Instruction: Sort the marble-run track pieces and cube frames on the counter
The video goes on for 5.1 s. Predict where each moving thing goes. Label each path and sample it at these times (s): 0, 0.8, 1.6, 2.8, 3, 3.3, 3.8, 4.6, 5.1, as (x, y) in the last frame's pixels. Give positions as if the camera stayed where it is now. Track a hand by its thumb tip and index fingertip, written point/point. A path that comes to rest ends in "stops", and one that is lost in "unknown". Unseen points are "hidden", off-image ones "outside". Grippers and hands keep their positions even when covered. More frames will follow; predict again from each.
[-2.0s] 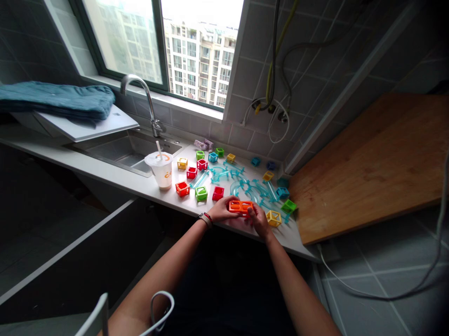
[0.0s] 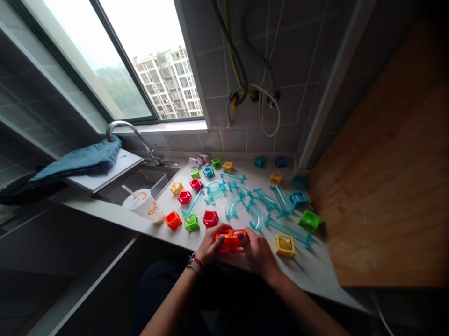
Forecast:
orange two-cube frame block: (232, 240) (231, 246) (232, 237) (229, 246) (227, 249) (229, 250) (231, 252) (232, 247) (234, 246)
orange cube frame: (173, 220) (174, 224) (158, 241) (204, 256) (202, 258) (204, 258) (205, 255) (211, 249) (216, 243)
left hand: (225, 240)/(234, 236) (177, 231)/(179, 226) (164, 242)/(150, 229) (208, 265)/(202, 244) (212, 269)/(202, 246) (214, 268)/(204, 247) (215, 256)/(206, 240) (217, 254)/(219, 238) (220, 250)/(225, 238)
right hand: (238, 238)/(241, 246) (237, 240)/(242, 248) (236, 243)/(241, 234) (239, 256)/(239, 232) (236, 259)/(237, 234) (234, 266)/(233, 240) (229, 270)/(229, 241) (239, 252)/(228, 239) (230, 258)/(230, 236)

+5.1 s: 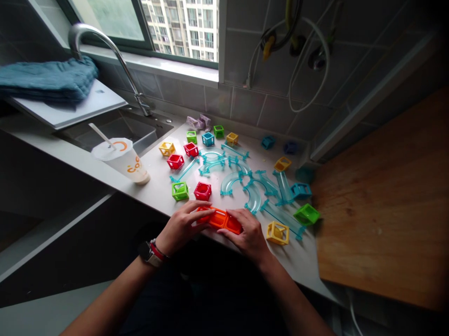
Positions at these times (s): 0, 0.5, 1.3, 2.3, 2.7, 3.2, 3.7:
orange two-cube frame block: (226, 221) (225, 221) (225, 221) (230, 215) (222, 168) (226, 186) (225, 187)
orange cube frame: (205, 214) (204, 214) (204, 213) (213, 168) (217, 144) (220, 160) (227, 160)
red cube frame: (203, 191) (203, 191) (203, 191) (203, 191) (221, 184) (235, 205) (231, 217)
left hand: (209, 222)/(217, 212) (210, 223)/(217, 214) (212, 223)/(217, 209) (226, 223)/(228, 211) (219, 158)/(221, 141) (220, 157)/(224, 164) (224, 153)/(231, 162)
right hand: (219, 233)/(223, 210) (219, 230)/(223, 213) (219, 231)/(225, 212) (242, 237)/(256, 200) (231, 225)/(242, 198) (226, 219)/(248, 193) (222, 227)/(233, 208)

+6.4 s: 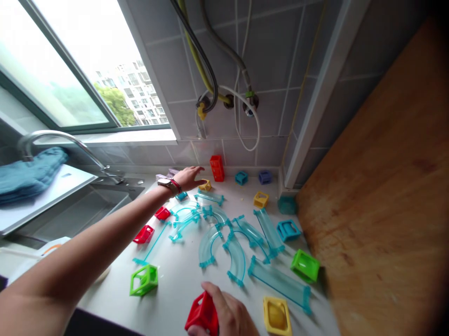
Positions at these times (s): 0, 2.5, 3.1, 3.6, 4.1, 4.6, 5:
red cube frame: (203, 315) (213, 276) (201, 248) (209, 246) (205, 244) (199, 252) (195, 256)
red cube frame: (144, 234) (161, 247) (180, 260) (177, 264) (171, 261) (164, 258) (168, 259)
left hand: (207, 182)/(205, 171) (173, 254)/(160, 225) (185, 272)/(179, 240) (185, 274)/(178, 242) (181, 268)/(172, 249) (165, 262)/(173, 238) (169, 263)/(175, 239)
right hand: (191, 335)/(208, 285) (203, 289)/(214, 262) (197, 256)/(206, 237) (209, 246)/(214, 233) (194, 252)/(214, 231) (193, 258)/(204, 240) (187, 263)/(203, 239)

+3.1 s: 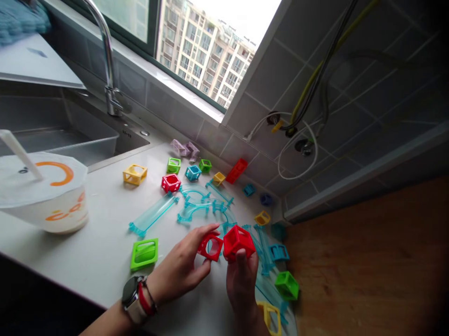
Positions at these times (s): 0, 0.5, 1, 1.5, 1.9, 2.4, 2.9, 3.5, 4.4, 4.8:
red cube frame: (239, 244) (241, 243) (239, 241) (237, 246) (229, 248) (228, 248) (228, 248) (226, 250) (232, 244) (228, 245)
red cube frame: (211, 246) (212, 250) (206, 245) (204, 240) (206, 242) (207, 242) (207, 242) (205, 243) (217, 233) (211, 241)
left hand: (205, 260)/(219, 226) (215, 263)/(215, 228) (215, 256)/(207, 232) (209, 245)/(207, 221) (212, 247)/(209, 223) (212, 247)/(209, 222) (212, 249)/(209, 222) (212, 249)/(208, 223) (200, 198)/(199, 169) (175, 195)/(167, 174)
right hand: (243, 251)/(238, 234) (250, 245)/(244, 233) (230, 244)/(246, 231) (234, 250)/(239, 236) (225, 253)/(236, 235) (222, 251)/(232, 233) (221, 250)/(231, 233) (220, 252)/(229, 233) (232, 245)/(235, 228) (225, 251)/(231, 229)

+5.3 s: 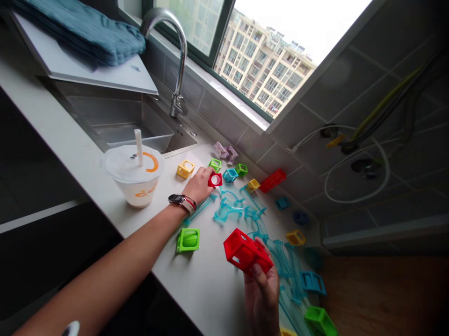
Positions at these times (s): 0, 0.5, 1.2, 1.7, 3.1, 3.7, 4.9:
red cube frame: (258, 259) (256, 258) (253, 259) (255, 258) (271, 257) (272, 258) (270, 263)
red cube frame: (239, 249) (237, 248) (234, 250) (234, 249) (253, 245) (253, 246) (250, 252)
red cube frame: (215, 179) (219, 178) (223, 183) (225, 176) (238, 232) (234, 232) (230, 239)
left hand: (212, 187)/(216, 175) (217, 186)/(221, 172) (220, 192)/(230, 180) (228, 186)/(229, 167) (241, 238)/(242, 212) (242, 248)/(243, 217) (246, 255)/(247, 231)
right hand: (255, 263)/(262, 239) (254, 262)/(259, 239) (250, 264)/(257, 239) (252, 263)/(260, 238) (268, 257)/(273, 240) (268, 258)/(272, 241) (260, 259)/(269, 242)

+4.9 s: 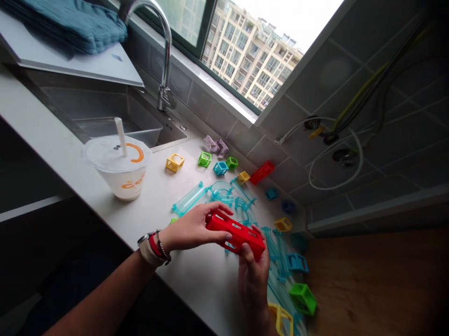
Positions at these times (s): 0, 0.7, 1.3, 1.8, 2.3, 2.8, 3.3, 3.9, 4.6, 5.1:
red cube frame: (255, 245) (253, 256) (257, 251) (262, 257) (265, 249) (242, 241) (239, 237) (236, 246) (235, 243) (226, 248)
red cube frame: (237, 236) (235, 242) (239, 240) (249, 241) (258, 231) (246, 220) (247, 222) (246, 231) (249, 233) (244, 236)
red cube frame: (217, 225) (218, 229) (221, 228) (236, 221) (252, 210) (253, 199) (255, 206) (257, 217) (263, 222) (264, 224)
left hand: (232, 238)/(233, 217) (235, 233)/(231, 225) (240, 245)/(233, 225) (250, 250)/(256, 217) (267, 227)/(261, 202) (254, 196)/(262, 192) (258, 202)/(257, 201) (261, 212)/(256, 206) (261, 233)/(259, 208) (255, 227)/(253, 196)
right hand: (246, 242)/(255, 227) (230, 256)/(254, 237) (242, 249)/(250, 235) (248, 269)/(250, 236) (265, 245)/(258, 228) (267, 243)/(255, 236) (255, 229)/(259, 218) (258, 232)/(254, 222) (262, 235)/(260, 219) (288, 231)/(287, 220)

